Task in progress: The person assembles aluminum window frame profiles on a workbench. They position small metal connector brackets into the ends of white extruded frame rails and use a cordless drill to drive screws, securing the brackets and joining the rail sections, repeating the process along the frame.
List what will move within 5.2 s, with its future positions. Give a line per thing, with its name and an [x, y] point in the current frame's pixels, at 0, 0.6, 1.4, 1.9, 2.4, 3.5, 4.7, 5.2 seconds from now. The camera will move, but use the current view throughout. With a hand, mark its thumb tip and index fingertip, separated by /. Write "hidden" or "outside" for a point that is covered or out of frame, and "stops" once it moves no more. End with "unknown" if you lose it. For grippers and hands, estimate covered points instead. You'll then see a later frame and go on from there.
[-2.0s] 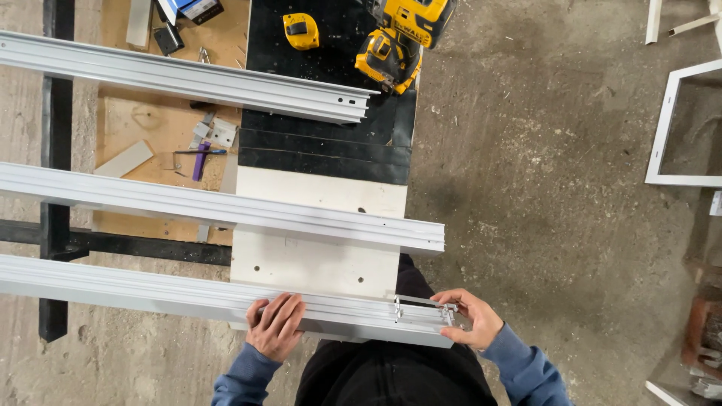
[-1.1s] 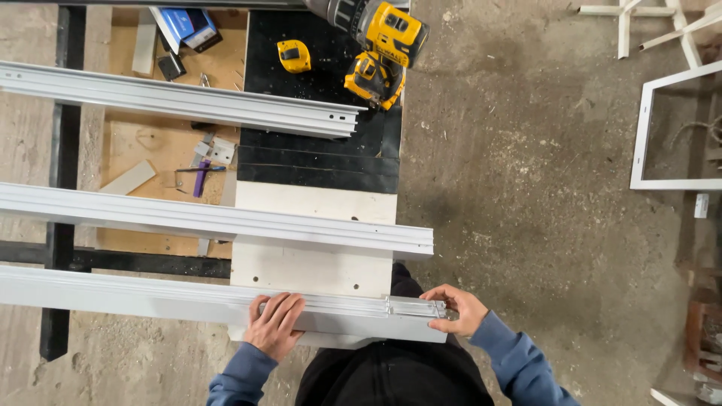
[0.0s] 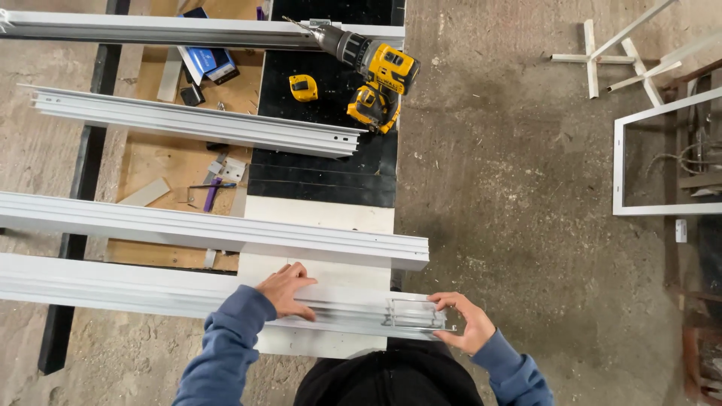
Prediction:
long white aluminum rail: [203, 297] [206, 290] [185, 295] [202, 317] outside outside outside outside
small aluminum profile bracket: [417, 315] [414, 313] [409, 314] [403, 322] [417, 374] [407, 359] [413, 356] [410, 375]
left hand: [316, 321]/[313, 281] [319, 301]/[310, 282] [388, 334]/[389, 295] [384, 340]/[386, 305] outside/[391, 349] [381, 394]/[376, 350] [396, 405]/[386, 397] outside/[381, 393]
right hand: [437, 335]/[439, 309] [430, 332]/[438, 311] [427, 332]/[432, 313] [423, 340]/[425, 298] [456, 389]/[462, 352] [445, 365]/[456, 326] [443, 361]/[451, 323] [452, 392]/[464, 350]

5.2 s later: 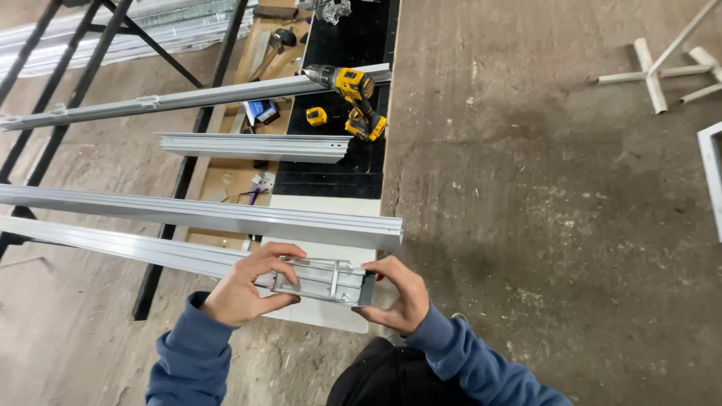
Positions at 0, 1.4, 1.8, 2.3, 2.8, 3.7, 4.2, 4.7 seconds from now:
long white aluminum rail: [169, 253] [230, 257] [234, 254] [233, 251] [225, 251] [243, 250] [242, 251] [247, 257]
small aluminum profile bracket: [318, 280] [375, 286] [373, 279] stops
yellow and black cordless drill: [353, 91] [353, 91] [353, 91] [353, 91] [353, 91] [354, 87] [472, 137] hidden
left hand: [293, 302]/[291, 284] [359, 295]/[360, 281] [360, 292]/[361, 277] [360, 289]/[364, 260] [360, 288]/[363, 261] [362, 296]/[368, 267] [361, 292]/[367, 264] [363, 291]/[369, 264]
right hand: [359, 308]/[364, 268] [395, 305]/[399, 277] [394, 307]/[404, 259] [394, 295]/[399, 267] [394, 294]/[400, 267] [355, 118]/[363, 106] [464, 189]/[473, 154] unknown

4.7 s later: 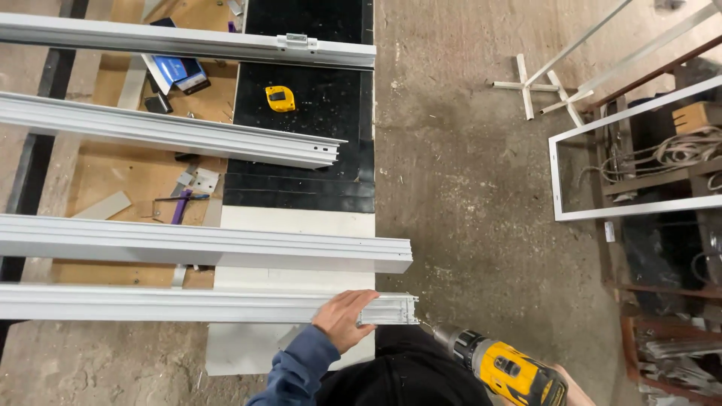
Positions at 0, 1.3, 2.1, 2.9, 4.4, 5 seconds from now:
long white aluminum rail: [205, 306] [205, 312] [204, 312] [204, 313] [216, 305] [150, 305]
small aluminum profile bracket: [388, 309] [389, 311] [389, 311] [389, 310] [387, 300] [366, 305]
yellow and black cordless drill: hidden [482, 354] [479, 353] [470, 351] [540, 356] [433, 326]

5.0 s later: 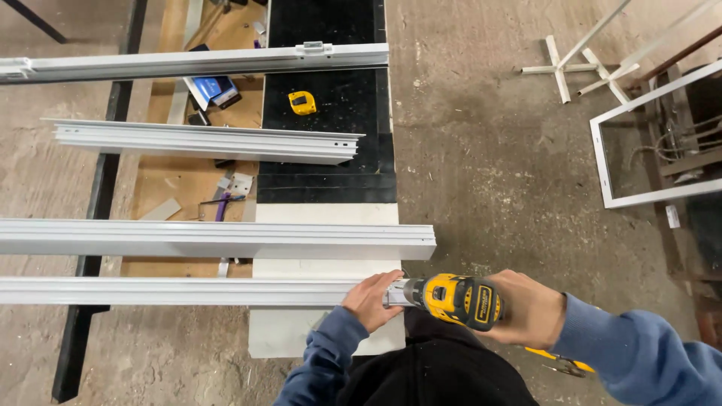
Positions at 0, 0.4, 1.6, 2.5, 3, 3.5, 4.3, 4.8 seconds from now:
long white aluminum rail: [203, 292] [196, 294] [215, 295] [210, 300] [221, 297] [227, 291] [248, 302] [255, 315]
small aluminum profile bracket: [396, 293] [391, 300] [388, 303] [387, 303] [359, 213] [355, 201] stops
yellow and black cordless drill: [457, 300] [434, 293] [415, 294] [415, 292] [520, 323] [476, 372] hidden hidden
left hand: [401, 308]/[400, 272] [399, 309]/[398, 276] [397, 307]/[402, 278] [400, 314]/[400, 285] [350, 228]/[344, 203] [397, 299]/[386, 264] [383, 323]/[376, 285] [374, 315]/[374, 283]
right hand: [480, 330]/[468, 299] [460, 324]/[446, 288] [436, 320]/[424, 292] [440, 325]/[430, 293] [520, 361]/[510, 333] [501, 377]/[490, 353] unknown

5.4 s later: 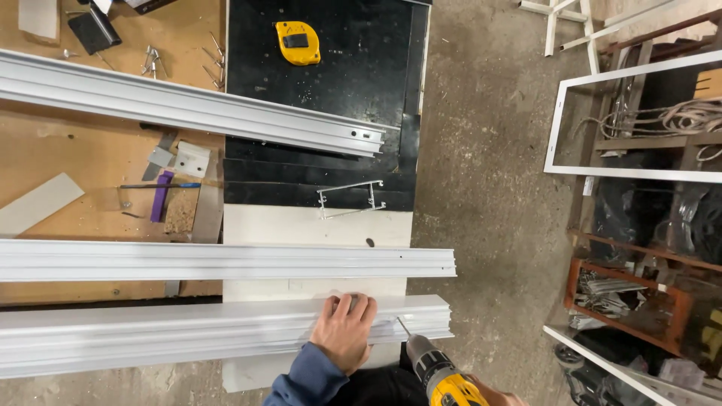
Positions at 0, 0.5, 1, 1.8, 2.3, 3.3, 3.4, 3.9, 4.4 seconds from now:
long white aluminum rail: [223, 330] [226, 348] [250, 321] [238, 334] [241, 335] [194, 353] [178, 348] [167, 350] [167, 350]
small aluminum profile bracket: [351, 198] [351, 198] [351, 198] [351, 198] [351, 198] [351, 198] [351, 198] [346, 197] [336, 224]
yellow and black cordless drill: hidden [450, 379] [471, 389] [456, 396] [448, 400] [511, 337] [536, 307] [456, 91] [432, 82]
left hand: [365, 340]/[366, 301] [363, 337]/[368, 307] [382, 337]/[376, 296] [397, 332]/[398, 304] [400, 336]/[404, 303] [401, 357]/[390, 310] [402, 339]/[388, 296] [324, 214]/[321, 184] [318, 242]/[307, 208]

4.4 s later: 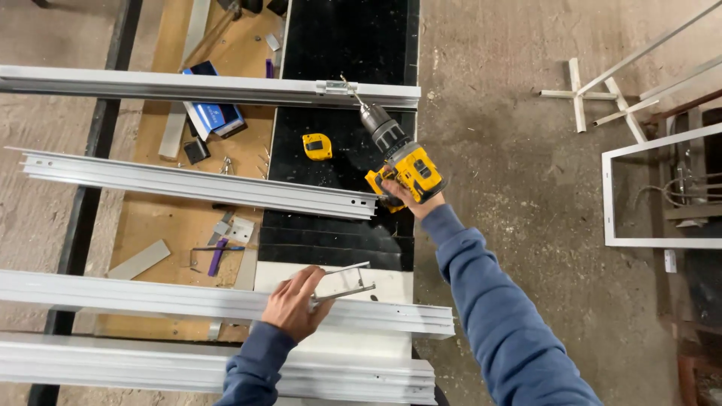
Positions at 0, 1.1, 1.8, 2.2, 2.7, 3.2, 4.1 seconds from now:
long white aluminum rail: [226, 304] [205, 308] [228, 327] [272, 315] [240, 337] [221, 335] [313, 281]
small aluminum profile bracket: [342, 283] [269, 262] [411, 321] [424, 314] [428, 313] [414, 306] [419, 303]
left hand: [330, 300]/[320, 271] [256, 280]/[242, 248] [383, 330]/[386, 294] [398, 323]/[404, 288] [397, 317]/[400, 285] [369, 307]/[370, 278] [348, 298]/[356, 273]
right hand: [388, 186]/[391, 169] [422, 294]/[419, 318] [474, 295]/[468, 280] [435, 336]/[442, 292] [435, 325]/[438, 294] [431, 319]/[430, 288] [442, 325]/[445, 291]

